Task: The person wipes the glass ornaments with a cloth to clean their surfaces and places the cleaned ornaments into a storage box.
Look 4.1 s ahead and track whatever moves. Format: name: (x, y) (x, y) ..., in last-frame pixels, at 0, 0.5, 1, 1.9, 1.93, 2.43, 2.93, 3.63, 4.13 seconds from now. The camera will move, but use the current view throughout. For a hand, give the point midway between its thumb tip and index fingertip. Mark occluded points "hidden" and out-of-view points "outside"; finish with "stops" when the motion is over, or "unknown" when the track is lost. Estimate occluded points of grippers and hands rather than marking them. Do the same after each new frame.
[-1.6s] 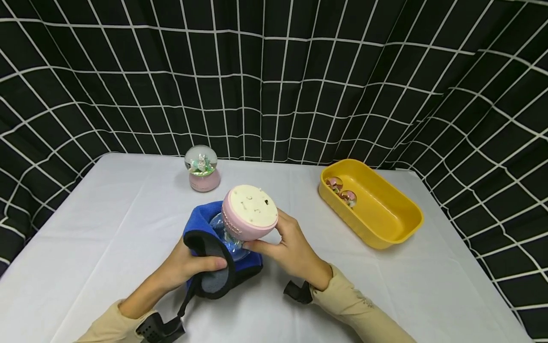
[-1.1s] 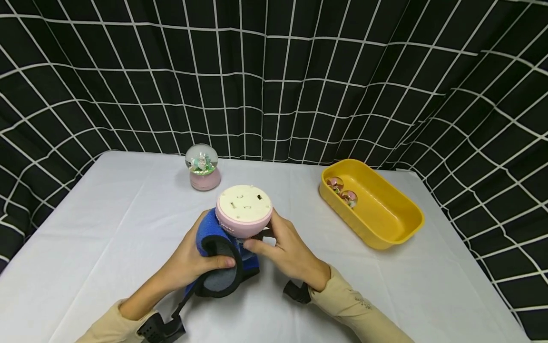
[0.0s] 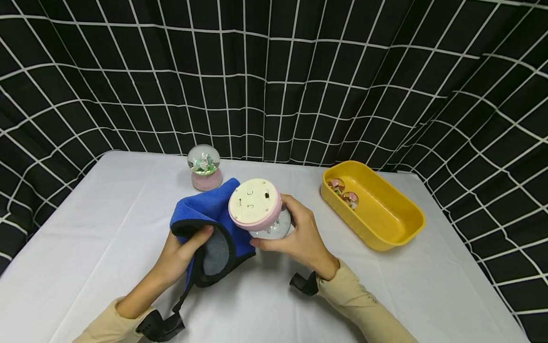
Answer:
blue cloth with black trim: (211, 231) (207, 229) (208, 243) (209, 242) (208, 243) (201, 236) (212, 243) (205, 237) (198, 224)
snow globe with pink base: (261, 212) (254, 223) (248, 241) (247, 240) (247, 241) (246, 248) (245, 243) (247, 243) (252, 231)
left hand: (219, 219) (223, 220) (230, 228) (231, 230) (230, 230) (216, 217) (232, 228) (221, 222) (206, 218)
right hand: (264, 219) (260, 227) (253, 241) (251, 244) (251, 245) (250, 246) (249, 244) (252, 241) (260, 231)

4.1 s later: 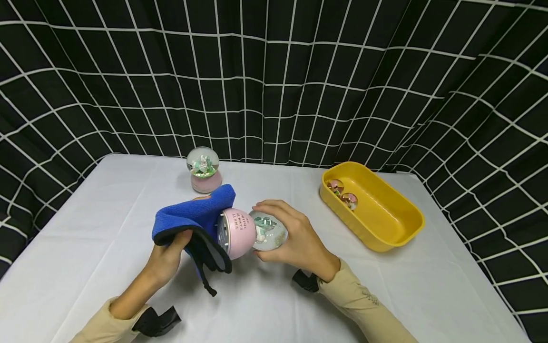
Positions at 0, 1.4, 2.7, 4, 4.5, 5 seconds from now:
blue cloth with black trim: (196, 226) (211, 239) (209, 239) (205, 235) (212, 236) (211, 233)
left hand: (204, 219) (231, 230) (231, 229) (226, 229) (234, 232) (227, 226)

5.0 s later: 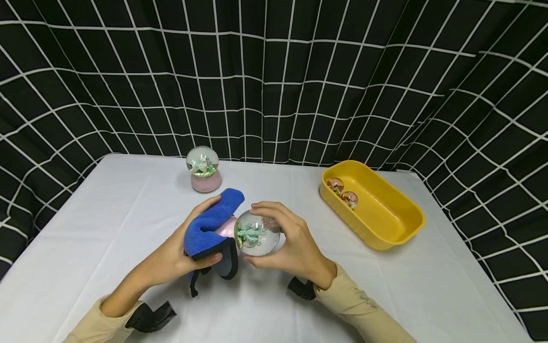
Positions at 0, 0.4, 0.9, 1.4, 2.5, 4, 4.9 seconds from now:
blue cloth with black trim: (211, 232) (205, 239) (203, 238) (208, 238) (201, 243) (201, 240) (210, 239)
right hand: (253, 236) (256, 237) (255, 240) (252, 241) (257, 230) (254, 245) (252, 248)

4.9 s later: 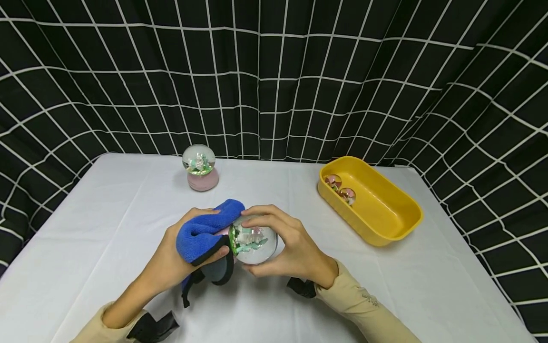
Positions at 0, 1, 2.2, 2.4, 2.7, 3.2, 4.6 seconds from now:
blue cloth with black trim: (206, 238) (189, 235) (202, 237) (199, 239) (197, 241) (197, 235) (213, 243)
snow globe with pink base: (243, 238) (238, 228) (241, 236) (240, 237) (239, 244) (255, 235) (357, 169)
left hand: (230, 231) (219, 225) (225, 233) (222, 231) (225, 235) (222, 224) (232, 235)
right hand: (249, 247) (256, 227) (250, 239) (250, 242) (250, 249) (267, 234) (365, 164)

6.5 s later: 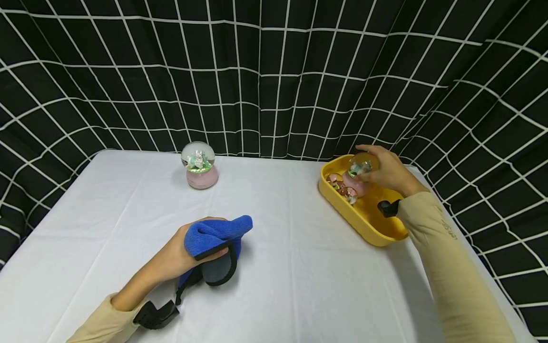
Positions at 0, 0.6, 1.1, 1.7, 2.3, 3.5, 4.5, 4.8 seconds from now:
snow globe with pink base: (200, 165) (200, 165) (200, 165) (200, 165) (200, 165) (197, 164) (214, 173) (222, 178)
left hand: (234, 237) (234, 237) (231, 235) (229, 233) (222, 232) (221, 237) stops
right hand: (361, 162) (339, 156) (311, 154) (273, 156) (244, 157) (206, 154) (223, 164) (232, 169)

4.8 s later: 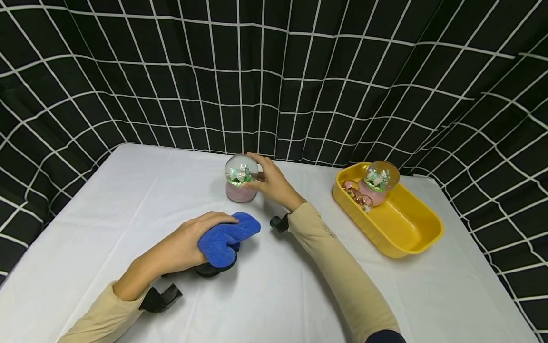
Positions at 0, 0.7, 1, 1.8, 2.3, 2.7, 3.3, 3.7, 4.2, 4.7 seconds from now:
snow globe with pink base: (241, 178) (259, 194) (264, 199) (277, 228) (277, 243) (276, 242) (271, 243) (267, 244) (263, 237) (263, 236)
right hand: (249, 170) (269, 185) (276, 191) (290, 223) (287, 237) (279, 245) (275, 253) (272, 248) (271, 237) (271, 234)

